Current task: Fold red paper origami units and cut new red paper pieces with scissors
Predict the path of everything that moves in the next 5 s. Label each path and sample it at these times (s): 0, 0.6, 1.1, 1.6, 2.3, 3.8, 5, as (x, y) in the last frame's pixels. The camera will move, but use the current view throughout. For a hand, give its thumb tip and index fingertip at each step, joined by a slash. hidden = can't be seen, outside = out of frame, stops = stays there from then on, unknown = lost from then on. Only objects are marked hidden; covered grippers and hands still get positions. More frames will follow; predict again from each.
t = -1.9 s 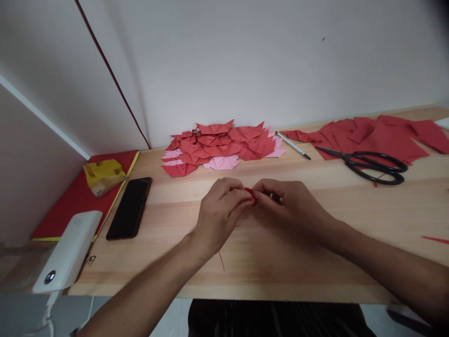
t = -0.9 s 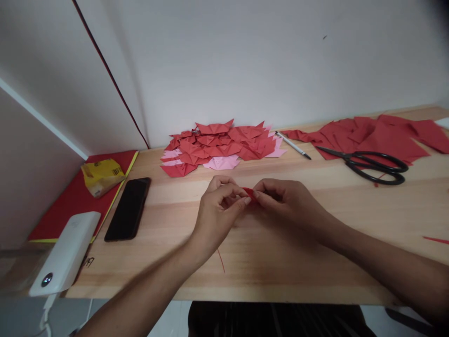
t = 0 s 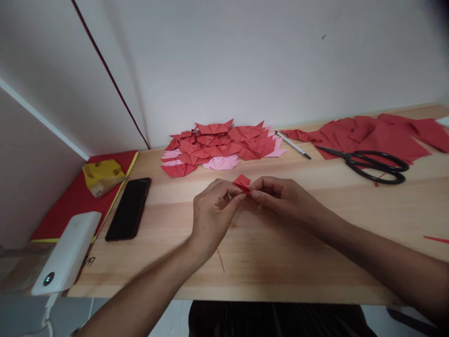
left hand: (245, 194)/(245, 197) (244, 193)/(245, 196) (243, 192)/(244, 195) (245, 197)/(246, 199) (245, 198)/(250, 200) (247, 197)/(243, 197) (247, 195)/(233, 189)

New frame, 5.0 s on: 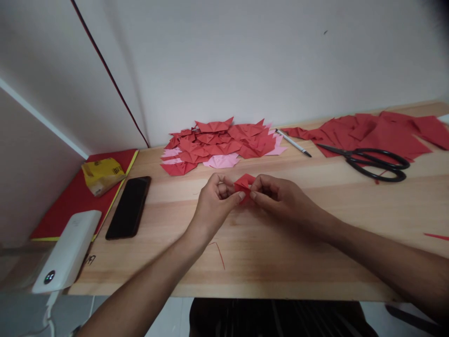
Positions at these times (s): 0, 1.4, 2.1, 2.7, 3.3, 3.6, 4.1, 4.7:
small folded red origami paper: (245, 184) (246, 185) (242, 188) (238, 185) (239, 185) (239, 186) (240, 189) (235, 187)
left hand: (247, 193)/(233, 187) (248, 196)/(247, 200) (253, 200)/(250, 204) (244, 195)/(245, 201) (249, 197)/(250, 202) (248, 197)/(249, 203) (254, 210)/(251, 206) (250, 198)/(244, 202)
right hand: (252, 195)/(256, 201) (252, 199)/(260, 210) (254, 200)/(257, 211) (251, 195)/(247, 196) (251, 196)/(254, 196) stops

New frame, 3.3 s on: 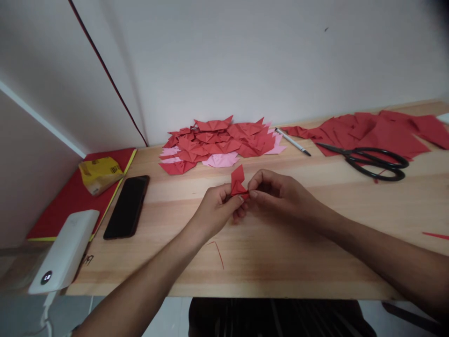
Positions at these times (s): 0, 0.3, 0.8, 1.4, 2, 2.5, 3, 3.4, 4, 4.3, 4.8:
left hand: (248, 196)/(250, 201) (247, 196)/(248, 202) (254, 209)/(250, 206) (249, 197)/(244, 202) (252, 199)/(246, 203) (251, 200)/(248, 206) (249, 197)/(247, 205) stops
right hand: (250, 195)/(254, 196) (250, 195)/(253, 196) (252, 196)/(254, 198) (252, 192)/(252, 197) (255, 197)/(255, 202) (253, 199)/(253, 204) (252, 199)/(250, 204) (254, 200)/(252, 205) (254, 200)/(250, 205) (252, 201)/(251, 204) (254, 201)/(256, 207)

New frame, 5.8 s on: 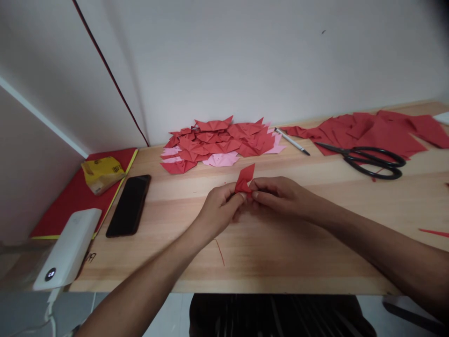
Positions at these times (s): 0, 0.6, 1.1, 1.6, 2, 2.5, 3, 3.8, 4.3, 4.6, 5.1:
left hand: (247, 195)/(247, 203) (249, 194)/(244, 189) (246, 194)/(245, 186) (249, 196)/(246, 189) (247, 197)/(248, 191) (250, 200)/(249, 197) (249, 193)/(244, 191) (252, 197)/(245, 198) stops
right hand: (254, 198)/(253, 205) (254, 193)/(260, 202) (252, 196)/(266, 201) (252, 197)/(266, 203) (255, 199)/(268, 204) (255, 199)/(261, 207) (251, 196)/(258, 201) (252, 198)/(260, 201) (251, 190)/(257, 201) (252, 194)/(259, 199) (252, 196)/(263, 200)

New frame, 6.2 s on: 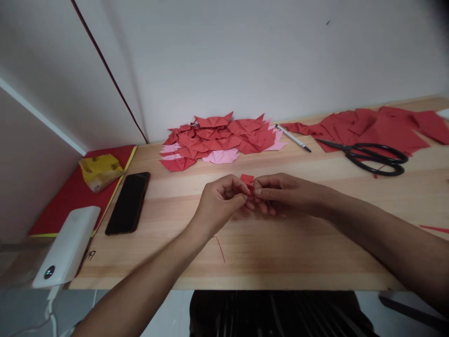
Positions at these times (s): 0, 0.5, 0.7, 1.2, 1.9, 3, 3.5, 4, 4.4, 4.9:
left hand: (249, 197)/(248, 194) (250, 196)/(247, 192) (250, 195)/(241, 188) (256, 192)/(242, 176) (246, 194)/(241, 177) (250, 197)/(244, 184) (247, 196)/(242, 185) (246, 195)/(244, 185) stops

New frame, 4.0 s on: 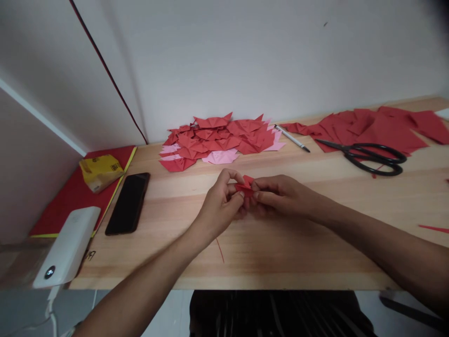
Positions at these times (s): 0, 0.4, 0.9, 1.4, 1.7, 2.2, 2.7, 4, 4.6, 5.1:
small folded red origami paper: (246, 186) (247, 186) (246, 186) (246, 186) (248, 186) (248, 187) (249, 194) (249, 179) (245, 170) (245, 170)
left hand: (244, 195)/(243, 185) (249, 198)/(244, 188) (247, 196)/(244, 188) (249, 195)/(244, 188) (243, 197)/(245, 187) (244, 196)/(245, 187) (243, 202)/(249, 191) (243, 185)/(239, 187) (228, 173)/(223, 176) (227, 172)/(221, 175)
right hand: (256, 200)/(260, 208) (256, 201)/(259, 210) (254, 202)/(259, 210) (256, 202)/(258, 211) (259, 203)/(261, 211) (257, 201)/(263, 211) (255, 182)/(255, 190) (258, 171)/(266, 185) stops

